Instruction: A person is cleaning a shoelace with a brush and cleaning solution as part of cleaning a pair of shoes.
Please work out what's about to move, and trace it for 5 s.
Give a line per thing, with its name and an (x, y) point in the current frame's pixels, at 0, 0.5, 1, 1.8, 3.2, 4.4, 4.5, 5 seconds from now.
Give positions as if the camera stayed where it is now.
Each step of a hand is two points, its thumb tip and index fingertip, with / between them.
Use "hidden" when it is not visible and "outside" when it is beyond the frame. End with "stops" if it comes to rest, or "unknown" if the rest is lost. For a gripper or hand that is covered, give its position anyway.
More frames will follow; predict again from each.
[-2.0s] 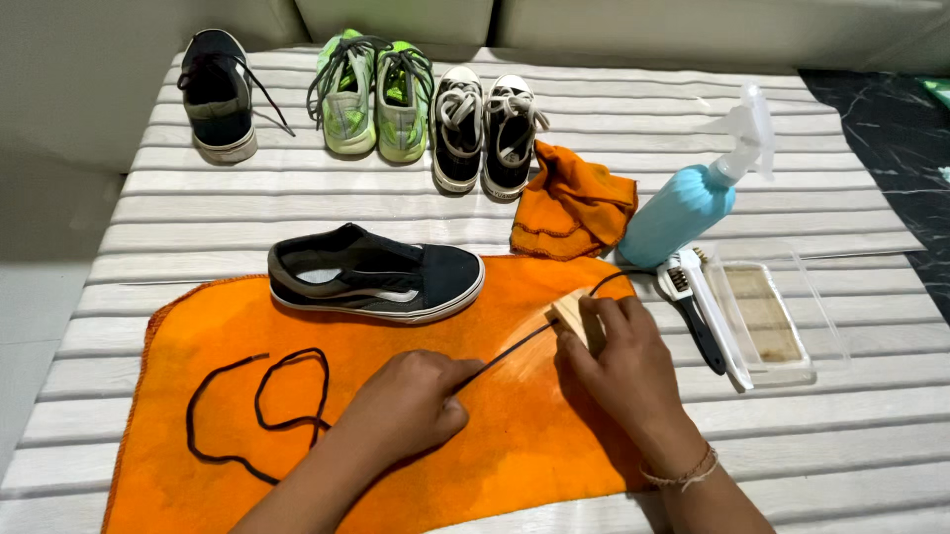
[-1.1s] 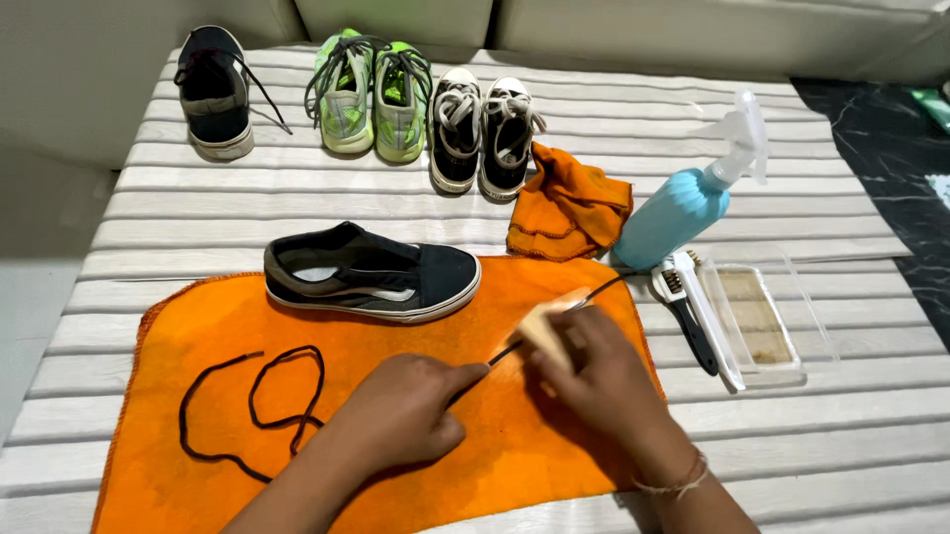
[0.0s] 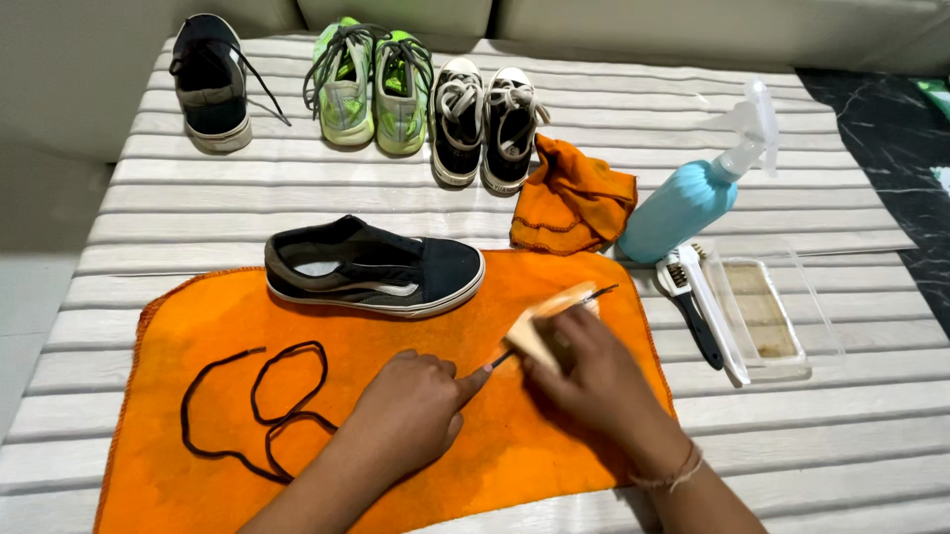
wooden scrub brush: (534, 340) (531, 341) (548, 332) (560, 330) (591, 301) (760, 301) (753, 300) (760, 296)
left hand: (453, 411)/(490, 367) (482, 379)/(503, 347) (496, 384)/(469, 380) (468, 394)/(451, 395) (465, 394)/(447, 399) (473, 383)/(464, 379) (480, 373)/(477, 370) (505, 342)/(522, 310)
right hand: (527, 362)/(536, 332) (524, 365)/(536, 331) (539, 352)/(554, 321) (547, 345)/(562, 313) (582, 317)/(604, 295) (752, 314)/(764, 288) (744, 314)/(758, 289) (751, 311)/(769, 295)

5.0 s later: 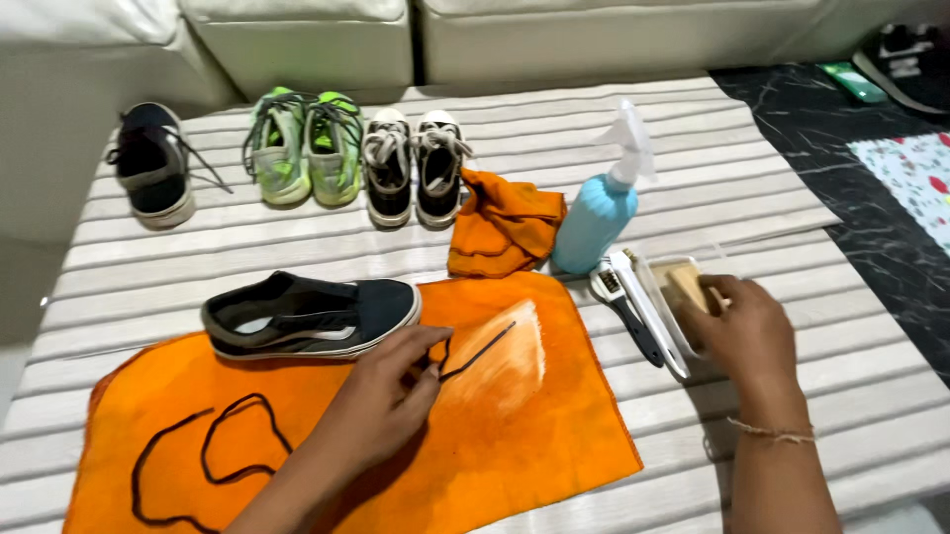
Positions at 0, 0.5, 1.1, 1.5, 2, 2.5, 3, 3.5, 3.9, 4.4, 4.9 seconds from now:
wooden scrub brush: (690, 289) (686, 299) (696, 287) (676, 281) (514, 342) (471, 386) (508, 348) (486, 374) (480, 390) (521, 343) (492, 365)
black shoelace: (249, 398) (241, 406) (294, 378) (302, 378) (320, 413) (320, 418) stops
left hand: (436, 369)/(452, 336) (415, 369)/(432, 338) (493, 359)/(495, 305) (404, 393)/(408, 375) (433, 403)/(435, 405) (435, 408)/(432, 411) (433, 418)/(430, 421) (441, 419)/(443, 408) stops
right hand: (683, 306)/(700, 287) (682, 315)/(696, 291) (686, 296)/(709, 275) (660, 294)/(682, 262) (512, 369)/(518, 337) (470, 415)/(469, 373) (503, 369)/(507, 337) (478, 395)/(484, 363) (473, 412)/(471, 369) (514, 361)/(526, 329) (492, 383)/(494, 347)

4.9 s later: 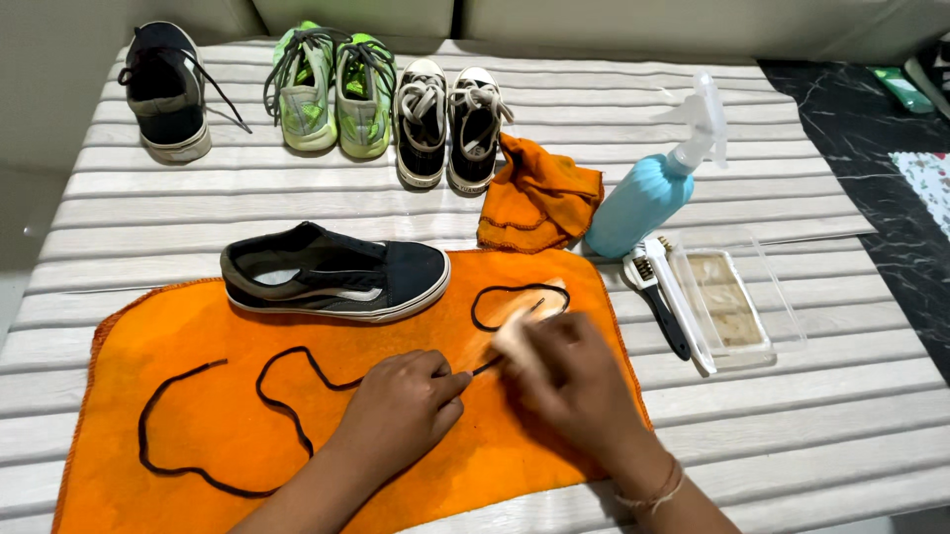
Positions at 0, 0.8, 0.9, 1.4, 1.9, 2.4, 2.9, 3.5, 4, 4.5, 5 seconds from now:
wooden scrub brush: (520, 344) (498, 366) (532, 335) (550, 321) (493, 370) (551, 320) (535, 337) (566, 314) (523, 344) (528, 327) (551, 310)
black shoelace: (337, 387) (336, 386) (336, 387) (335, 387) (335, 388) (334, 389) (333, 389) (334, 387) (332, 388) (329, 387) (475, 365)
left hand: (455, 394)/(459, 387) (456, 395)/(460, 388) (452, 397)/(466, 383) (452, 396)/(469, 380) (453, 397)/(462, 390) (453, 397)/(471, 380) (452, 401)/(470, 379) (452, 400)/(471, 379) (452, 396)/(468, 379) (444, 396)/(466, 376) (429, 390)/(460, 371)
right hand: (519, 363)/(523, 326) (495, 391)/(491, 352) (524, 355)/(530, 314) (540, 346)/(555, 306) (487, 395)/(483, 353) (545, 341)/(554, 309) (530, 358)/(539, 316) (560, 334)/(570, 301) (515, 367)/(525, 328) (524, 349)/(529, 315) (539, 334)/(551, 301)

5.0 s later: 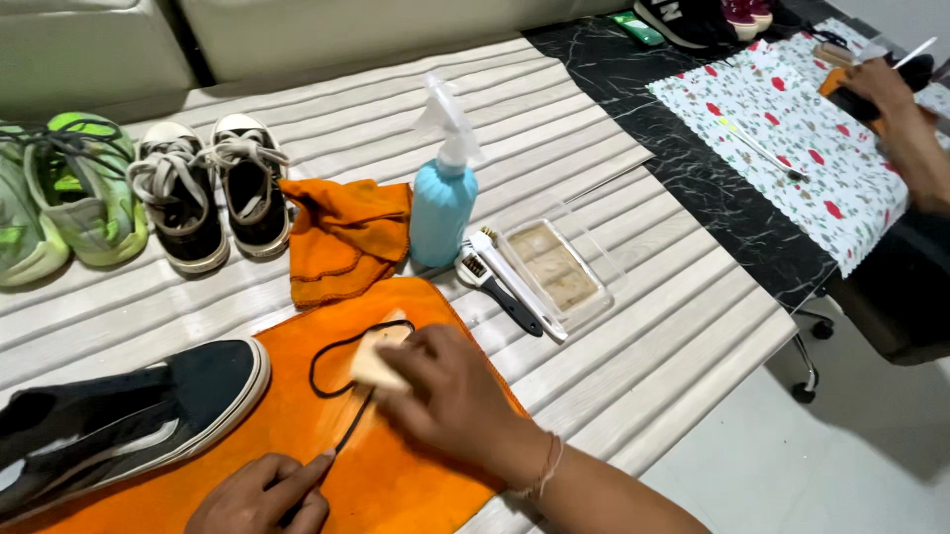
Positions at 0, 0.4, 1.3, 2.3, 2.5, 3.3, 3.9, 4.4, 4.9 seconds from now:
wooden scrub brush: (382, 360) (367, 411) (390, 354) (401, 352) (360, 435) (384, 373) (355, 423) (404, 351) (389, 379)
black shoelace: (346, 435) (332, 452) outside outside stops
left hand: (304, 487)/(329, 452) (301, 489)/(328, 450) (321, 483)/(336, 454) stops
right hand: (376, 393)/(381, 350) (366, 445)/(357, 397) (385, 387)/(388, 346) (405, 379)/(401, 340) (371, 451)/(356, 403) (390, 401)/(386, 357) (360, 455)/(355, 409) (406, 375)/(410, 336) (392, 407)/(393, 360)

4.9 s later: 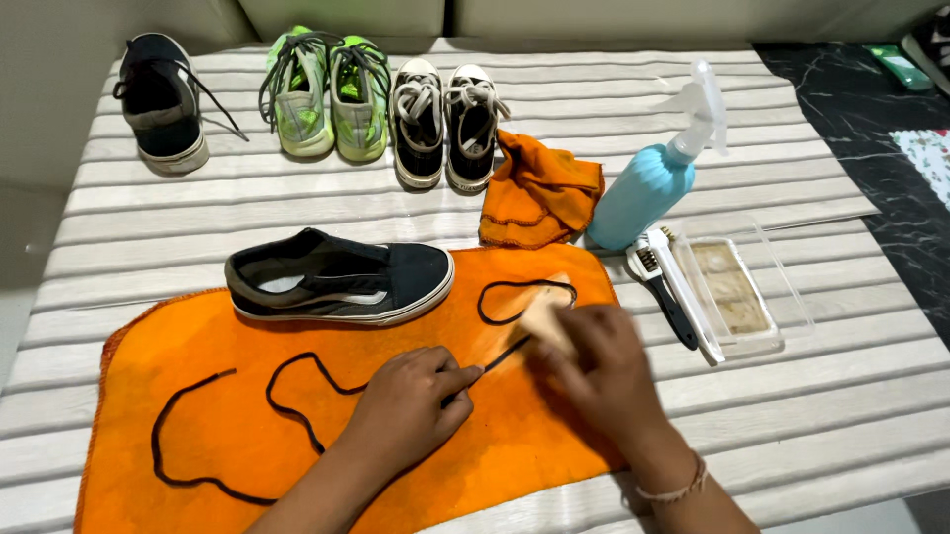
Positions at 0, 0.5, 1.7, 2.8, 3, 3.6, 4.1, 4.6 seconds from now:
wooden scrub brush: (548, 326) (517, 346) (564, 310) (568, 309) (507, 349) (571, 316) (558, 327) (510, 347)
left hand: (461, 393)/(480, 372) (461, 391)/(479, 373) (455, 389)/(473, 347) (455, 387)/(471, 341) (460, 391)/(478, 371) stops
right hand: (544, 350)/(555, 311) (520, 373)/(519, 336) (563, 335)/(573, 300) (563, 332)/(578, 301) (505, 377)/(509, 342) (565, 332)/(576, 297) (559, 346)/(565, 308) (518, 377)/(511, 327)

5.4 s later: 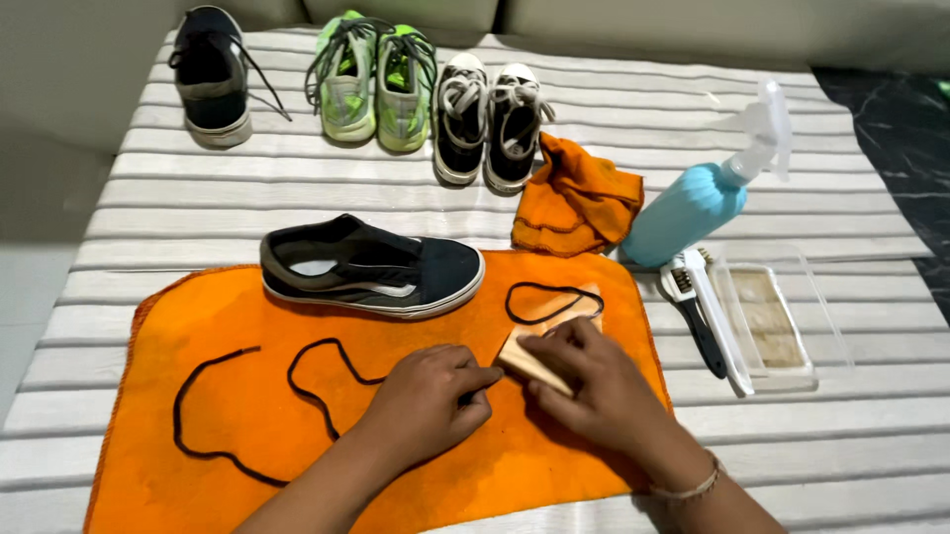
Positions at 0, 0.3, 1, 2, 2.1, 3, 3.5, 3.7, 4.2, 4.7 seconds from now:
wooden scrub brush: (534, 362) (531, 366) (544, 350) (542, 359) (539, 359) (531, 362) (545, 347) (539, 348) (535, 355) (545, 345)
right hand: (531, 386)/(521, 340) (531, 392)/(522, 344) (547, 374)/(540, 326) (538, 384)/(531, 335) (537, 382)/(529, 337) (527, 389)/(516, 339) (538, 371)/(534, 327) (538, 372)/(528, 337) (532, 379)/(522, 344) (543, 369)/(534, 332)

